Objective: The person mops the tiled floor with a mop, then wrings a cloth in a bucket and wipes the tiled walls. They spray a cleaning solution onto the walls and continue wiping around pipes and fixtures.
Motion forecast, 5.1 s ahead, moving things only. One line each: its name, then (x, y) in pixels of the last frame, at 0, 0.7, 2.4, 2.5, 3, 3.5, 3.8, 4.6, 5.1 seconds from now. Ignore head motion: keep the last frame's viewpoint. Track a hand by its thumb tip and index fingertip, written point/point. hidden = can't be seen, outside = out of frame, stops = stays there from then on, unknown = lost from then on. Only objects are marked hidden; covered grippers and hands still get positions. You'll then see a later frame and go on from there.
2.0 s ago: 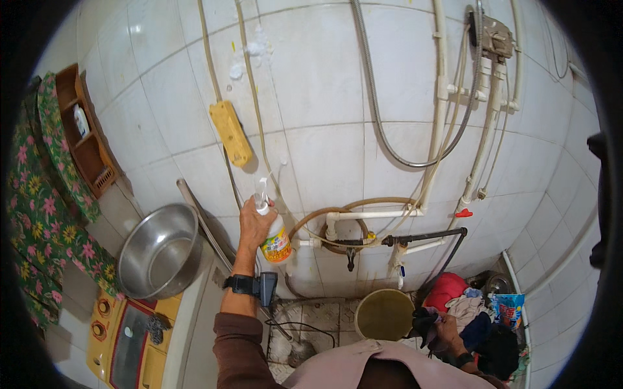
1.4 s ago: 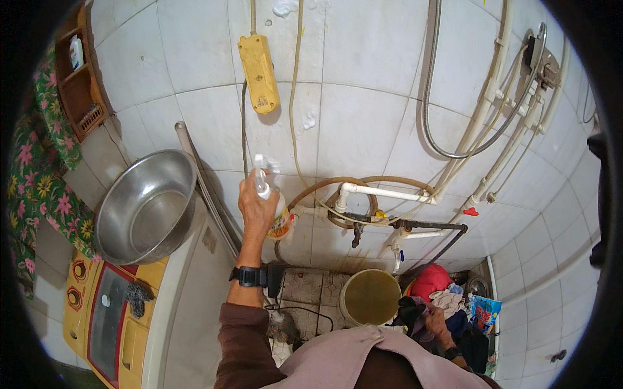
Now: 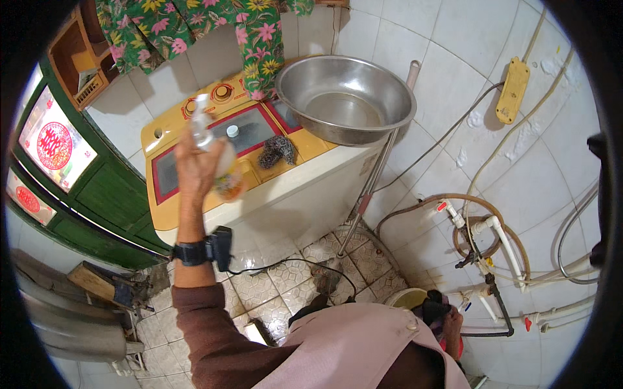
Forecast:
white spray bottle with orange label: (220, 163) (160, 182) (185, 141) (185, 141) hidden hidden hidden hidden hidden
purple and black cleaning cloth: (433, 311) (425, 320) (429, 282) (446, 267) (567, 120) hidden hidden (577, 112) (558, 164)
left hand: (220, 140)/(211, 119) (141, 176)/(129, 171) (224, 176)/(203, 159) (257, 176)/(235, 154) (291, 178)/(280, 157) (282, 182)/(268, 159) (282, 181)/(268, 157) (284, 177)/(271, 158) (284, 175)/(273, 160)
right hand: (447, 314)/(446, 309) (439, 325)/(439, 312) (446, 282)/(446, 277) (467, 267)/(464, 266) (566, 128)/(575, 118) unknown

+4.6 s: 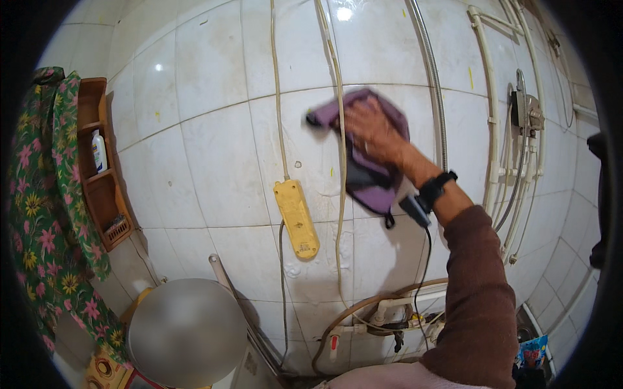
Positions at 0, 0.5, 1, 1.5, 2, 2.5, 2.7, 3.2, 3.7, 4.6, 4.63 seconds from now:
purple and black cleaning cloth: (370, 146) (391, 210) (379, 86) (317, 51) (289, 73) (346, 173) (404, 118) (383, 59) (404, 196) (305, 177) (309, 191)
right hand: (358, 135)/(340, 123) (381, 197)/(369, 185) (384, 42)/(384, 29) (313, 12)/(311, 4) (265, 55)/(249, 52) (335, 155)/(328, 152) (392, 89)/(387, 80) (371, 25)/(364, 10) (393, 183)/(384, 166) (285, 158)/(274, 153) (291, 179)/(280, 174)

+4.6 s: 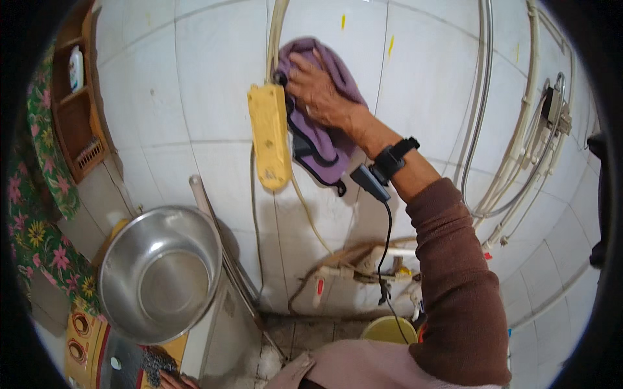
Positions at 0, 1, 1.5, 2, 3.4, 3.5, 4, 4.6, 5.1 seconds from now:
purple and black cleaning cloth: (319, 109) (369, 157) (301, 231) (373, 213) (265, 96) (267, 148) (278, 27) (201, 67) outside
right hand: (300, 93)/(288, 85) (353, 145)/(345, 130) (293, 236)/(283, 231) (373, 221)/(358, 217) (255, 83)/(243, 68) (253, 150)/(239, 135) outside (178, 50)/(171, 43) outside

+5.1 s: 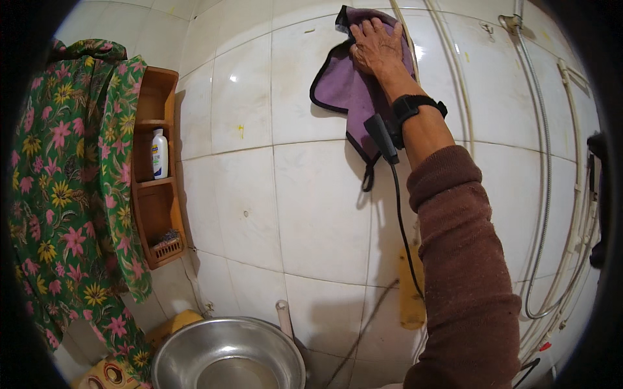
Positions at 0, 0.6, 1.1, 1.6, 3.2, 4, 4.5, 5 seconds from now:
purple and black cleaning cloth: (360, 83) (269, 204) (335, 152) (308, 113) (340, 336) (354, 316) (338, 373) (389, 345)
right hand: (356, 44)/(353, 25) (247, 190)/(238, 178) (328, 115)/(319, 94) (286, 73)/(285, 58) (331, 334)/(315, 322) (343, 302)/(326, 290) (322, 373)/(321, 371) (383, 338)/(381, 335)

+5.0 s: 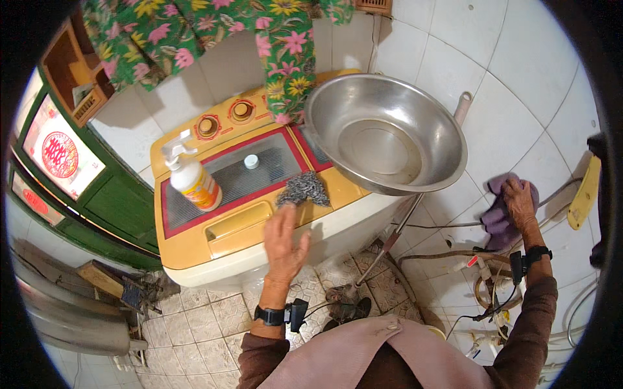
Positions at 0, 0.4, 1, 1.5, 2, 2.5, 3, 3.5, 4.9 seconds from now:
white spray bottle with orange label: (194, 183) (197, 180) (275, 230) (445, 253) (447, 281) (448, 259) (459, 239) (413, 288) (287, 232)
purple and black cleaning cloth: (506, 212) (499, 230) (490, 295) (421, 309) (439, 324) (444, 330) (441, 358) (444, 362) (471, 338)
left hand: (307, 232)/(291, 203) (198, 180)/(175, 154) (282, 240)/(258, 193) (461, 261)/(454, 232) (473, 277)/(482, 238) (462, 243)/(469, 224) (476, 222)/(480, 205) (428, 283)/(433, 270) (278, 206)/(266, 177)
right hand: (507, 201)/(507, 197) (527, 220)/(524, 210) (498, 282)/(500, 268) (429, 289)/(450, 248) (435, 310)/(443, 271) (449, 319)/(463, 290) (450, 347)/(463, 327) (453, 353)/(467, 338) (496, 323)/(496, 319)

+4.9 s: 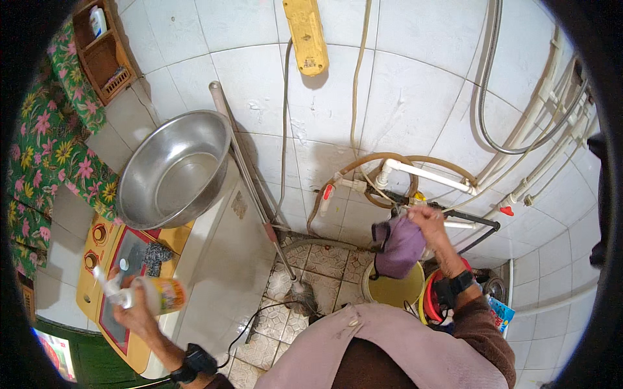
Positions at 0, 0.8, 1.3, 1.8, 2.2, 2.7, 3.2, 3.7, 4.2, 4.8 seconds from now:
white spray bottle with orange label: (151, 295) (130, 316) (132, 319) stops
purple and black cleaning cloth: (398, 245) (390, 146) (350, 105) (314, 161) (280, 117) (286, 167) (343, 151) (318, 169) (342, 136) (313, 191)
left hand: (134, 283)/(118, 272) (111, 308)/(101, 308) (119, 318)/(102, 325) (150, 323)/(132, 332) (158, 325)/(137, 336) (160, 322)/(135, 339) (158, 338)/(144, 348) (156, 328)/(130, 338) (185, 340)/(158, 346) (293, 186)/(297, 181)
right hand: (408, 214)/(408, 210) (383, 156)/(376, 154) (361, 103)/(349, 96) (315, 166)/(307, 162) (281, 101)/(273, 91) (277, 163)/(267, 158) (355, 150)/(346, 152) (328, 164)/(326, 164) (349, 132)/(348, 130) (337, 215)/(322, 200)

